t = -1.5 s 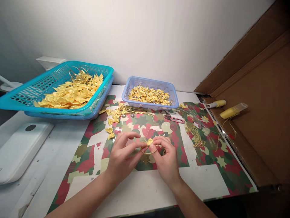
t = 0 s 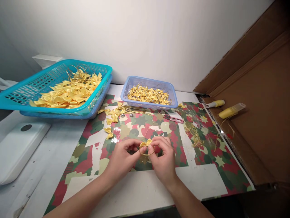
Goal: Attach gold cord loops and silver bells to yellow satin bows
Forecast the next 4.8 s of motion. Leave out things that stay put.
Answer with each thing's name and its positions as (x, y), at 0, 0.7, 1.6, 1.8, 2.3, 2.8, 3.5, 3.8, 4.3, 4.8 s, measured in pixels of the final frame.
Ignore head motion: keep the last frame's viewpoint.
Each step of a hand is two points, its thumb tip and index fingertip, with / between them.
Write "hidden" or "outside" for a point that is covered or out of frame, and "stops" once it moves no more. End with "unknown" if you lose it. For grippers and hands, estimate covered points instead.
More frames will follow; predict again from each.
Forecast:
yellow satin bow with gold cord loop: (145, 145) (143, 146) (143, 144) (142, 142) (144, 145) (143, 142) (148, 168) (146, 152) (139, 141) (139, 141)
thin gold thread: hidden hidden (154, 150) (156, 150) (157, 159) (145, 164) (159, 156) (150, 143) (146, 144) (146, 144)
left hand: (147, 148)/(144, 150) (144, 149)/(140, 157) (144, 145)/(139, 151) (144, 143)/(139, 148) (145, 146)/(139, 150) (143, 144)/(136, 146) (149, 169)/(145, 168) (146, 155)/(140, 156) (140, 141)/(128, 148) (140, 142)/(129, 150)
right hand: (150, 146)/(148, 150) (147, 147)/(146, 151) (162, 150)/(159, 156) (174, 156)/(170, 163) (188, 169)/(183, 175) (168, 171)/(164, 179) (168, 134)/(168, 139) (151, 130)/(152, 133) (152, 144)/(152, 149) (150, 146)/(150, 153)

